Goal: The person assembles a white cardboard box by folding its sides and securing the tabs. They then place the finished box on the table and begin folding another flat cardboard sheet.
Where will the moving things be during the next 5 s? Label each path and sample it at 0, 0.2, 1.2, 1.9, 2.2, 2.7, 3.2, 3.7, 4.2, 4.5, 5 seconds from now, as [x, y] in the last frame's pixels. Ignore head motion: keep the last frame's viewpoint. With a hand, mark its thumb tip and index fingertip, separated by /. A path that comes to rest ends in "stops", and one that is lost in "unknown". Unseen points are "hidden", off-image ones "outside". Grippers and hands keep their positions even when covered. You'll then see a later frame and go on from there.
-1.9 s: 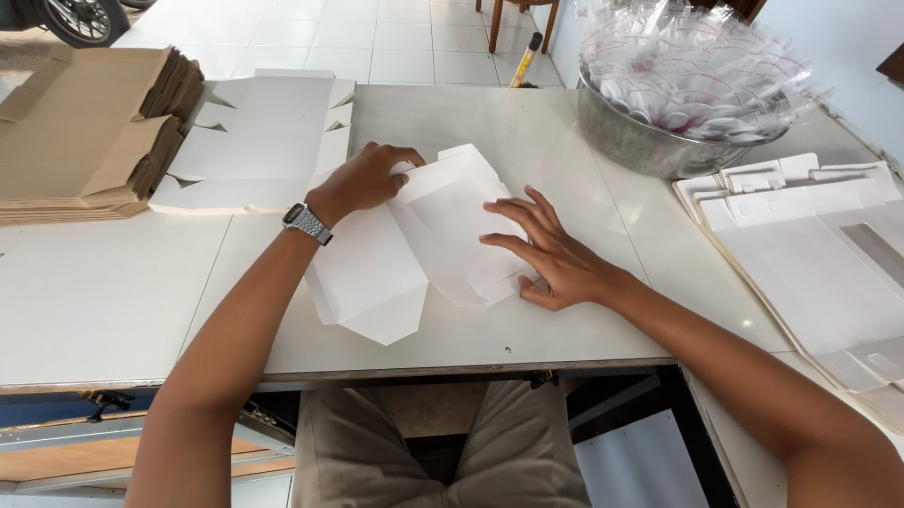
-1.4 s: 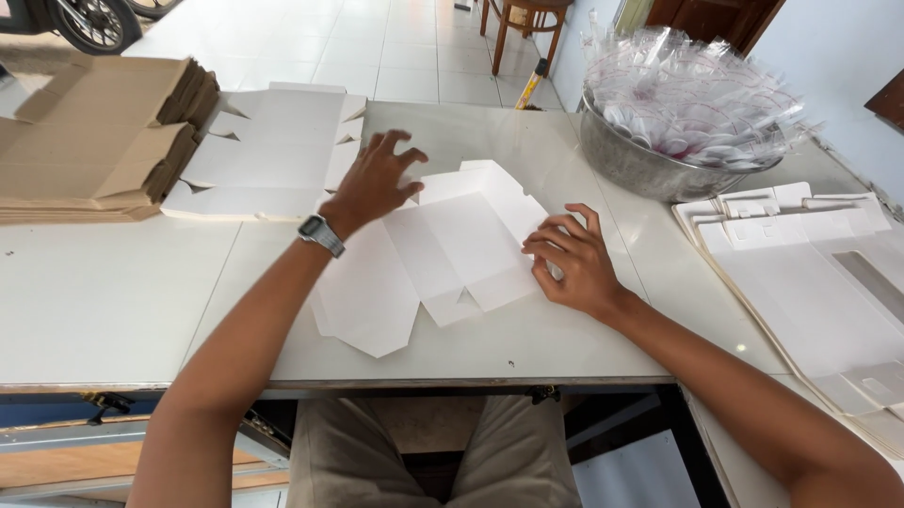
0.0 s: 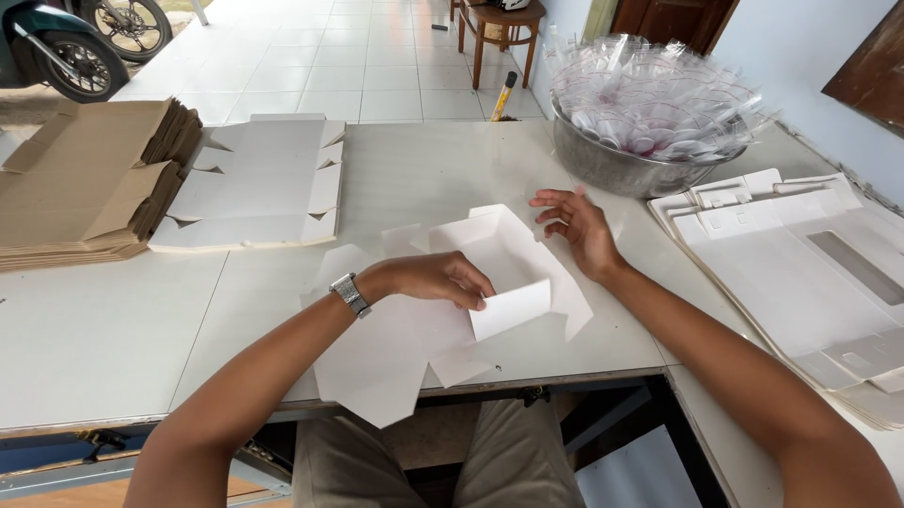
white cardboard box: [452, 308] [472, 308] [458, 291] [462, 301] [459, 300] [457, 299] [450, 303] [453, 306] [442, 298] stops
left hand: [483, 308]/[503, 302] [493, 302]/[514, 299] [429, 223]/[432, 224] [454, 238]/[466, 240] [449, 234]/[464, 232] [457, 234]/[467, 240] [450, 231]/[461, 234] [462, 241]/[472, 244] [446, 231]/[459, 225] stops
right hand: [578, 189]/[539, 191] [542, 217]/[528, 190] [526, 219]/[514, 219] [535, 204]/[504, 228] [541, 216]/[502, 231] [547, 200]/[500, 228] [541, 213]/[496, 234] [538, 214]/[497, 233] [529, 216]/[488, 235] [522, 216]/[486, 233] [511, 224]/[487, 240]

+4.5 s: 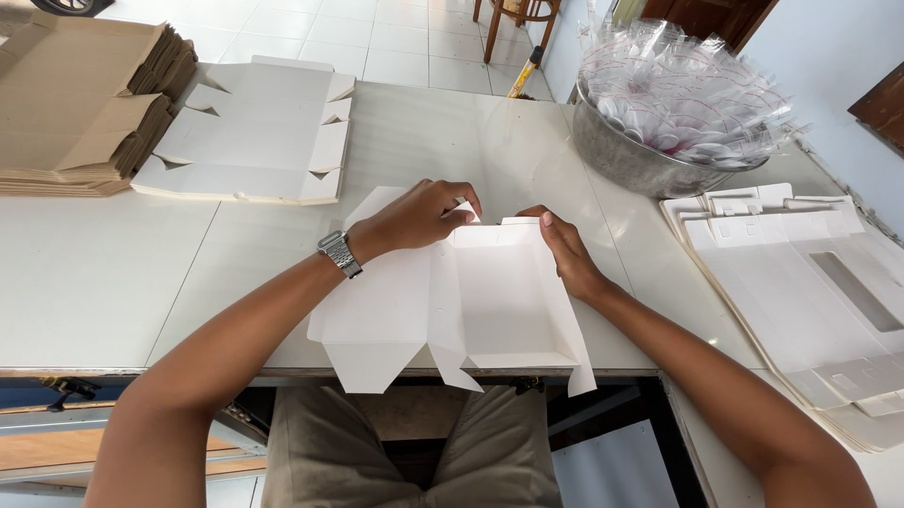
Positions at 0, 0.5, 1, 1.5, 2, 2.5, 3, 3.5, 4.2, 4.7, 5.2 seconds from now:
white cardboard box: [452, 292] [449, 296] [453, 298] [446, 295] [455, 290] [463, 283] [471, 209] [483, 228] stops
left hand: [466, 214]/[476, 213] [462, 219]/[472, 218] [472, 236]/[483, 225] [457, 229]/[466, 227] [481, 225]/[479, 221] [472, 224]/[480, 216] [426, 174]/[418, 148] [459, 217]/[442, 149] [448, 206]/[440, 138] [442, 203]/[438, 144] [450, 208]/[445, 148]
right hand: [549, 215]/[506, 227] [534, 221]/[505, 234] [536, 222]/[507, 237] [540, 217]/[501, 237] [538, 219]/[501, 241] [570, 194]/[512, 213] [582, 186]/[594, 165] [599, 189]/[572, 174] [601, 191]/[608, 165] [570, 205]/[573, 172] [566, 208]/[560, 184]

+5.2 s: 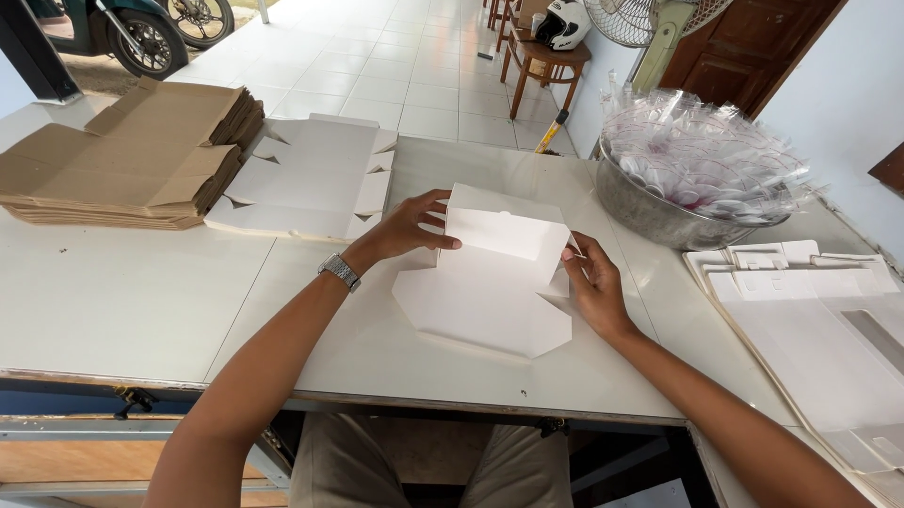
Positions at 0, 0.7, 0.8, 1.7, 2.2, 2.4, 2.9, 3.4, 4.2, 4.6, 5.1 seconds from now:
white cardboard box: [492, 268] [492, 270] [493, 270] [499, 265] [486, 272] [485, 261] [480, 279] stops
left hand: [461, 249]/[459, 197] [464, 249]/[460, 199] [463, 250]/[459, 200] [460, 247]/[462, 192] [460, 207]/[444, 217] [528, 289]/[511, 281] [541, 274]/[541, 243] [527, 265]/[523, 246] [538, 270]/[535, 251] [539, 269]/[534, 252] [541, 269]/[543, 249]
right hand: [568, 253]/[563, 231] [564, 254]/[560, 236] [564, 254]/[560, 235] [557, 260]/[571, 220] [546, 262]/[550, 231] [542, 262]/[546, 232] [550, 262]/[550, 236] [556, 263]/[548, 252] [551, 268]/[549, 253] [551, 270]/[549, 267] [550, 268]/[548, 260]

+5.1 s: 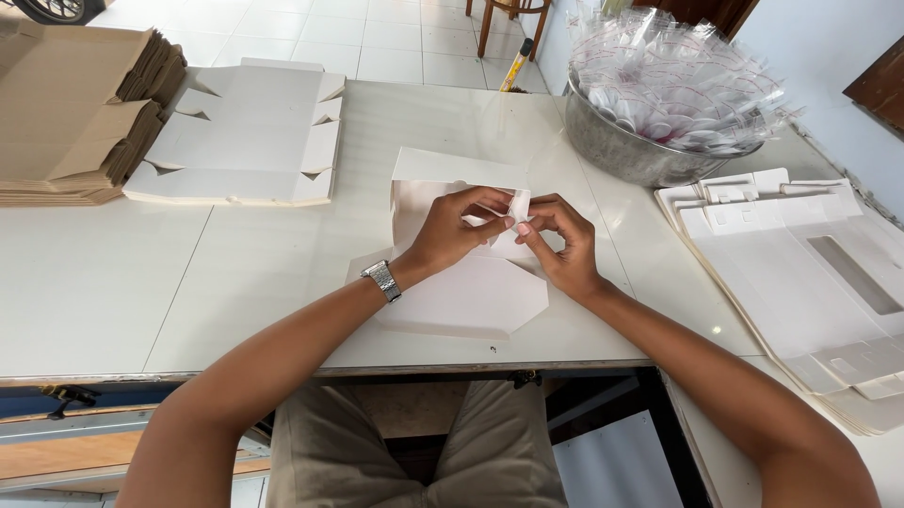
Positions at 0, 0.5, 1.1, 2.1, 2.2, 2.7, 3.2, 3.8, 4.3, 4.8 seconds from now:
white cardboard box: [455, 243] [456, 243] [454, 241] [428, 228] [424, 225] [436, 213] [440, 211] [441, 213] stops
left hand: [514, 224]/[515, 202] [512, 215]/[513, 203] [506, 220]/[509, 210] [485, 211]/[479, 196] [482, 203]/[476, 188] [494, 207]/[496, 188] [498, 205]/[501, 186] [507, 211]/[505, 195] [507, 213]/[505, 188] [503, 211]/[504, 205]
right hand: [523, 223]/[521, 214] [521, 223]/[520, 211] [521, 224]/[519, 212] [511, 218]/[515, 195] [508, 216]/[526, 195] [500, 235]/[500, 202] [501, 236]/[500, 199] [502, 241]/[502, 203] stops

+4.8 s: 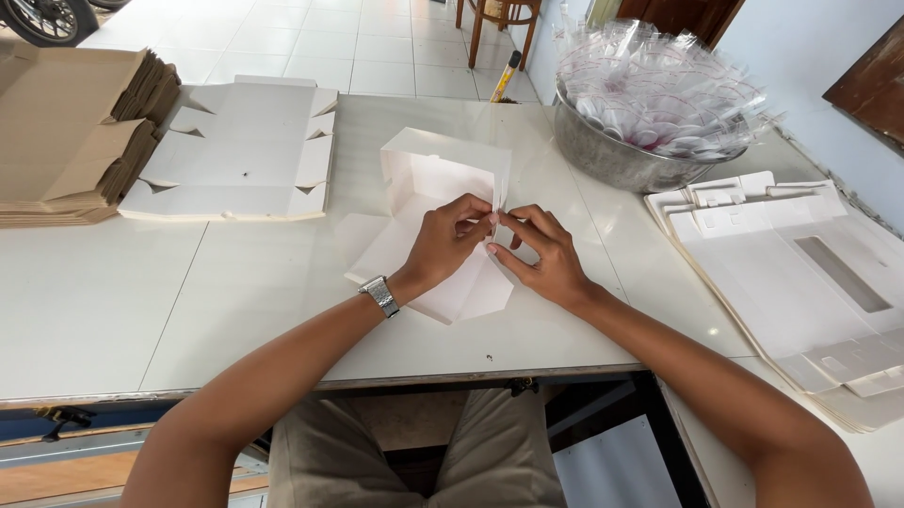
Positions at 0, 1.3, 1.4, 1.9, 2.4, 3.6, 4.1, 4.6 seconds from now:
white cardboard box: [441, 223] [439, 227] [440, 227] [443, 229] [470, 197] [464, 166] [455, 180] [425, 162]
left hand: [494, 221]/[496, 215] [496, 227]/[491, 229] [496, 228]/[491, 228] [492, 232]/[488, 232] [466, 219]/[491, 209] [435, 150]/[406, 134] [386, 127]/[377, 109] [367, 129]/[363, 127]
right hand: [494, 245]/[495, 216] [499, 238]/[499, 227] [499, 239]/[496, 227] [501, 235]/[501, 219] [509, 219]/[526, 188] [533, 196]/[545, 164] [518, 195]/[563, 159] [486, 155]/[482, 140]

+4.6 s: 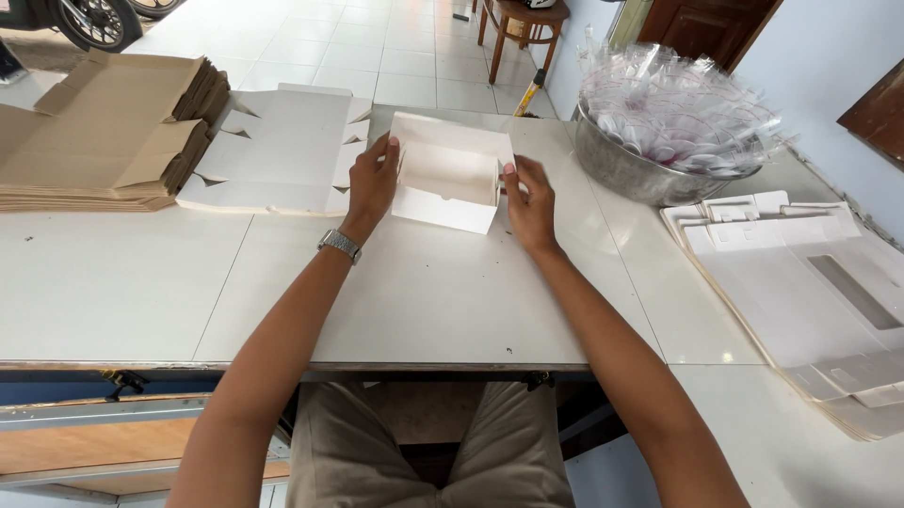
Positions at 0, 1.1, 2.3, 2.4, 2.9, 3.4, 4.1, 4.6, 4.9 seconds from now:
white cardboard box: [449, 172] [459, 177] [455, 175] [456, 176] [457, 173] [464, 170] [476, 164] [475, 164] [456, 171]
left hand: [396, 138]/[391, 136] [408, 155]/[402, 146] [411, 171]/[405, 139] [404, 172]/[413, 143] [423, 183]/[416, 143] [430, 175]/[437, 148] [457, 171]/[450, 157] [416, 131]/[440, 146] [434, 144]/[443, 144]
right hand: [509, 168]/[506, 153] [520, 164]/[515, 127] [520, 173]/[502, 163] [520, 172]/[502, 162] [495, 197]/[498, 161] [490, 191]/[499, 170] [490, 170]/[507, 128] [425, 224]/[431, 154] [442, 218]/[451, 171]

